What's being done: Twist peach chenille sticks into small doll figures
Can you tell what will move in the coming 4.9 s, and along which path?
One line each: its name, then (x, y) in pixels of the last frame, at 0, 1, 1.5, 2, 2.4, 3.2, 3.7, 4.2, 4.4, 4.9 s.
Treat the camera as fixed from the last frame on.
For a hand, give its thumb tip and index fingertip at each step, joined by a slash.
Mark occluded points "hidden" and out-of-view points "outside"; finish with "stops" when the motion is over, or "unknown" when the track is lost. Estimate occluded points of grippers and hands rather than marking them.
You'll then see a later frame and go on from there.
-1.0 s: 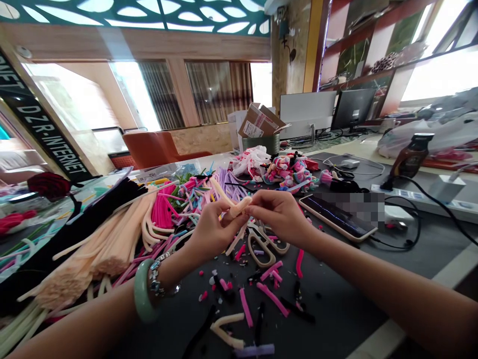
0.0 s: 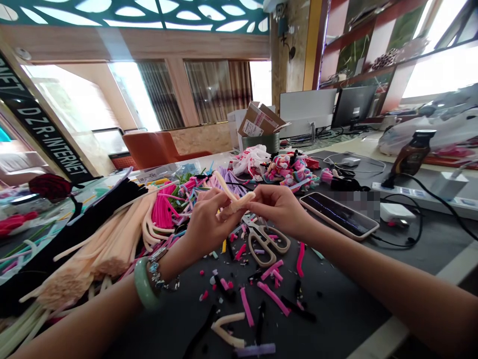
peach chenille stick doll figure: (238, 205) (239, 204) (237, 205) (240, 204) (239, 204) (243, 197) (242, 201) (242, 203) stops
left hand: (245, 208)/(240, 205) (250, 205)/(242, 191) (241, 193)/(242, 212) (251, 210)/(248, 205) (251, 215)/(243, 206) (216, 181)/(248, 219) (230, 202)/(248, 219) (236, 205)/(234, 234) (248, 219)/(246, 245) (243, 219)/(245, 236)
right hand: (245, 205)/(254, 209) (251, 207)/(251, 214) (250, 208)/(249, 215) (251, 207)/(251, 213) (246, 208)/(250, 214) (255, 201)/(256, 211) (252, 207)/(256, 213) (253, 204)/(257, 212) (252, 206)/(254, 211) (254, 200)/(255, 208)

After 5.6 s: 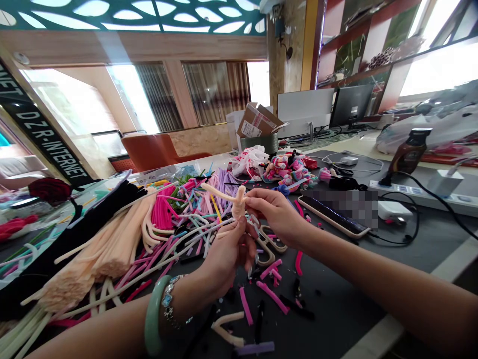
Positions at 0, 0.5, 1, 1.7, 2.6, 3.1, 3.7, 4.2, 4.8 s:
left hand: (247, 215)/(255, 235) (245, 211)/(249, 237) (250, 211)/(249, 239) (223, 191)/(232, 198) (238, 211)/(242, 213) (247, 209)/(240, 223) (239, 198)/(238, 210) (242, 203)/(239, 222) (244, 205)/(241, 219)
right hand: (245, 201)/(248, 211) (246, 209)/(248, 218) (246, 205)/(249, 214) (243, 210)/(242, 218) (248, 208)/(248, 214) (247, 209)/(246, 214) (239, 216)/(243, 225) (250, 205)/(241, 205) (244, 205)/(241, 212)

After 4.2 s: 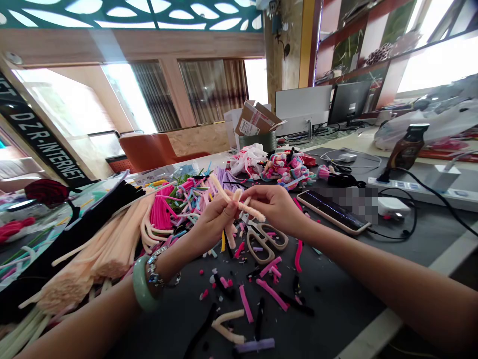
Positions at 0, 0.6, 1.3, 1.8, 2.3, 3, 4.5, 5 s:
peach chenille stick doll figure: (235, 203) (236, 203) (235, 205) (239, 210) (240, 209) (234, 216) (237, 204) (230, 203)
left hand: (241, 202)/(238, 221) (242, 203)/(240, 217) (236, 203)/(238, 211) (240, 208)/(239, 217) (242, 210)/(241, 219) (240, 201)/(239, 209) (244, 212)/(241, 211) (239, 204)/(233, 208)
right hand: (248, 204)/(240, 203) (243, 203)/(240, 211) (240, 208)/(239, 211) (244, 213)/(241, 217) (246, 213)/(248, 219) (243, 216)/(245, 221) (244, 209)/(250, 219) (236, 208)/(246, 217)

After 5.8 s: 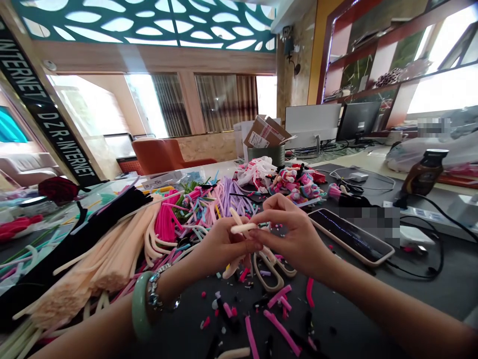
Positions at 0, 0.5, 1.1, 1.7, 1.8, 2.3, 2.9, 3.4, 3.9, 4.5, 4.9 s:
peach chenille stick doll figure: (243, 230) (247, 230) (249, 242) (249, 237) (251, 238) (252, 235) (248, 236) (243, 235) (241, 234) (238, 230) (241, 229)
left hand: (266, 246)/(259, 243) (267, 251)/(262, 248) (274, 262)/(265, 265) (267, 242)/(259, 249) (266, 239)/(259, 242) (254, 228)/(251, 232) (250, 223)/(248, 233) (251, 223)/(247, 232) (249, 221)/(245, 232) (245, 217)/(242, 226) (248, 222)/(248, 225)
right hand: (253, 231)/(247, 226) (255, 226)/(250, 225) (254, 233)/(247, 239) (256, 229)/(250, 230) (259, 227)/(255, 227) (263, 225)/(260, 228) (255, 238)/(249, 243) (250, 245)/(244, 246) (250, 252)/(244, 250) (262, 240)/(245, 238) (254, 231)/(251, 221)

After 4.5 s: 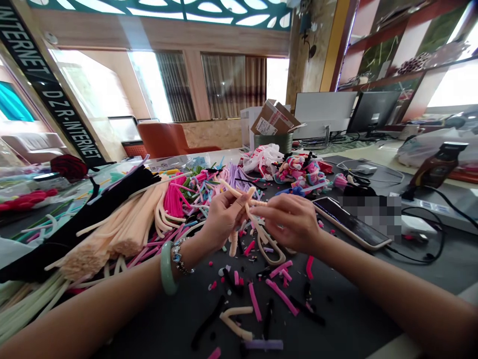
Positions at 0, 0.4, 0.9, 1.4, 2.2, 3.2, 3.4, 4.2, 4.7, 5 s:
peach chenille stick doll figure: (246, 205) (248, 206) (252, 206) (252, 208) (257, 207) (256, 208) stops
left hand: (254, 193)/(250, 203) (257, 199)/(255, 202) (261, 204)/(243, 195) (264, 208)/(245, 196) (265, 209)/(259, 215) (265, 216)/(253, 222) (263, 218)/(250, 223) (264, 219)/(254, 222) (260, 205)/(264, 202) (259, 202)/(261, 199)
right hand: (269, 216)/(252, 213) (261, 208)/(258, 200) (257, 211)/(257, 221) (255, 213)/(255, 216) (265, 198)/(264, 208) (257, 210)/(263, 216) (257, 211)/(264, 217) (260, 213)/(262, 219) stops

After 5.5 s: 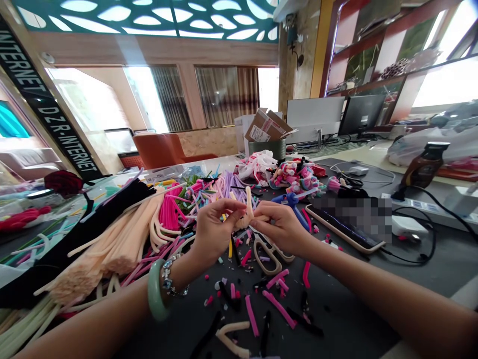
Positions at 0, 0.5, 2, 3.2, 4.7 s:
peach chenille stick doll figure: (249, 218) (244, 223) (249, 224) (248, 250) (249, 213)
left hand: (248, 211)/(243, 209) (240, 214)/(237, 204) (245, 220)/(236, 212) (275, 227)/(276, 236) (262, 209)/(257, 208)
right hand: (251, 221)/(257, 232) (247, 228)/(257, 238) (253, 227)/(249, 237) (250, 239)/(267, 249) (257, 210)/(257, 222)

